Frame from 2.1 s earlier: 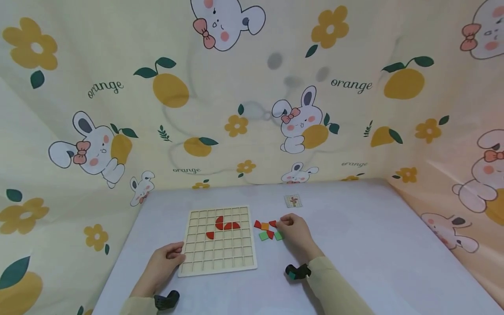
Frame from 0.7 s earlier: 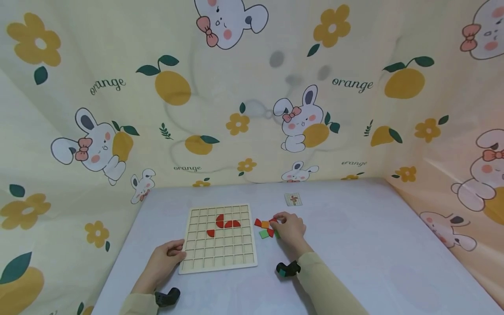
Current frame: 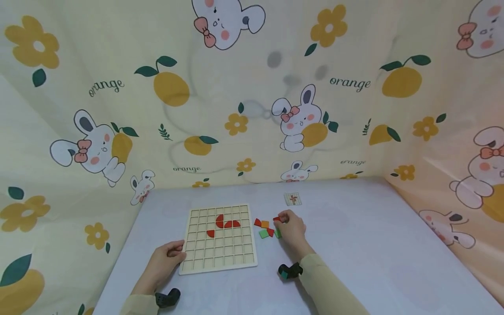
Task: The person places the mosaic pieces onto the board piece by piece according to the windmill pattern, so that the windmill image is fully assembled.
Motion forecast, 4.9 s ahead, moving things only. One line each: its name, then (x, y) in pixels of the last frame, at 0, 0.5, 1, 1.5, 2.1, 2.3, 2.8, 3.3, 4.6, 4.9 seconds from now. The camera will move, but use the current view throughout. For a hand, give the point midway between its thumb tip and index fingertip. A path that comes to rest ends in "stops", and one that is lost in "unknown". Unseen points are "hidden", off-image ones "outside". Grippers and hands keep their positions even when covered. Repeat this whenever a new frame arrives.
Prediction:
red quarter-circle mosaic piece: (276, 219) (284, 215) (276, 206) (241, 216) (219, 229) (218, 231) stops
right hand: (281, 218) (290, 216) (281, 207) (242, 216) (222, 230) (221, 231) (220, 232) (220, 233) (256, 220) (260, 221)

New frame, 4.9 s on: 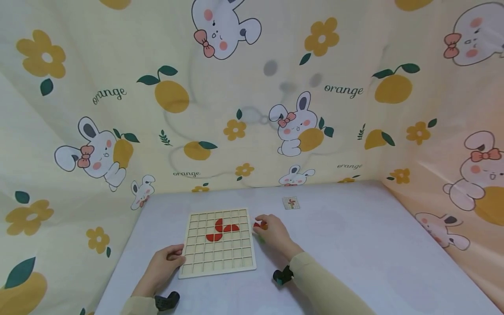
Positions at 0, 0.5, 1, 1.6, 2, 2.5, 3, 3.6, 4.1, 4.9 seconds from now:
red quarter-circle mosaic piece: (257, 225) (256, 225) (256, 223) (256, 223) (256, 222) (245, 223) (228, 230) (227, 233) stops
right hand: (259, 224) (259, 225) (257, 226) (256, 225) (257, 222) (246, 222) (232, 230) (229, 234) (229, 236) (260, 225)

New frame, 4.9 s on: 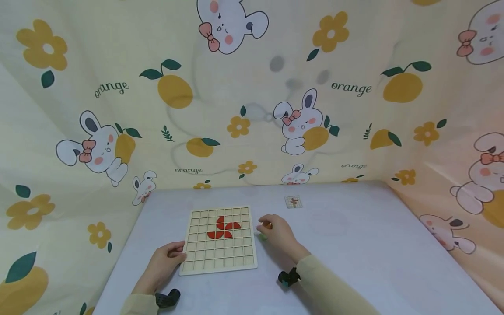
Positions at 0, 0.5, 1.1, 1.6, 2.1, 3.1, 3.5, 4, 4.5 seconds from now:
red quarter-circle mosaic piece: hidden (271, 234) (270, 233) (270, 233) (271, 233) (275, 226) (277, 225) (269, 225) (230, 239)
right hand: (262, 224) (277, 229) (277, 234) (276, 235) (277, 236) (281, 228) (283, 226) (273, 223) (235, 236)

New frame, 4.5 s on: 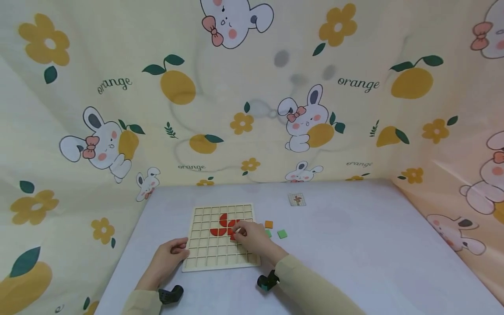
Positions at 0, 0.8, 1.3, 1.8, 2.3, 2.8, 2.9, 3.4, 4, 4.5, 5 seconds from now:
right hand: (238, 234) (235, 238) (235, 239) (235, 240) (239, 233) (264, 228) (267, 229) (271, 232) stops

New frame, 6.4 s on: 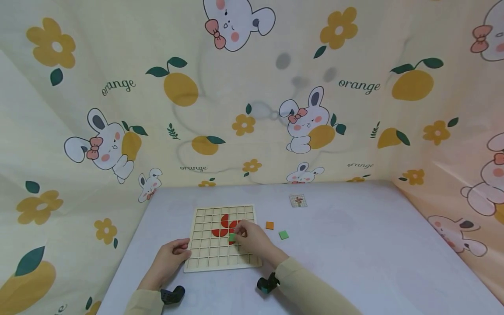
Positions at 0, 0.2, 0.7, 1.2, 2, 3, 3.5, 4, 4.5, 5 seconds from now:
green square mosaic piece: (232, 237) (227, 239) (223, 241) stops
right hand: (239, 235) (233, 237) (229, 239) (228, 241) (248, 226) (275, 223) stops

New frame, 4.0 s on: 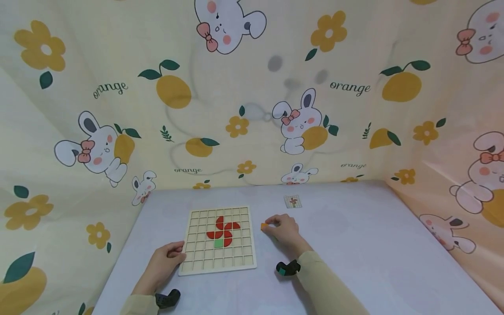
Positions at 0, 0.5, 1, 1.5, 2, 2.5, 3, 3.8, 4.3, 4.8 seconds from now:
orange square mosaic piece: (264, 227) (265, 226) (265, 226) (266, 225) (262, 212) (232, 236) (219, 250) stops
right hand: (269, 226) (270, 226) (271, 226) (273, 224) (268, 212) (238, 235) (225, 248) (222, 250) stops

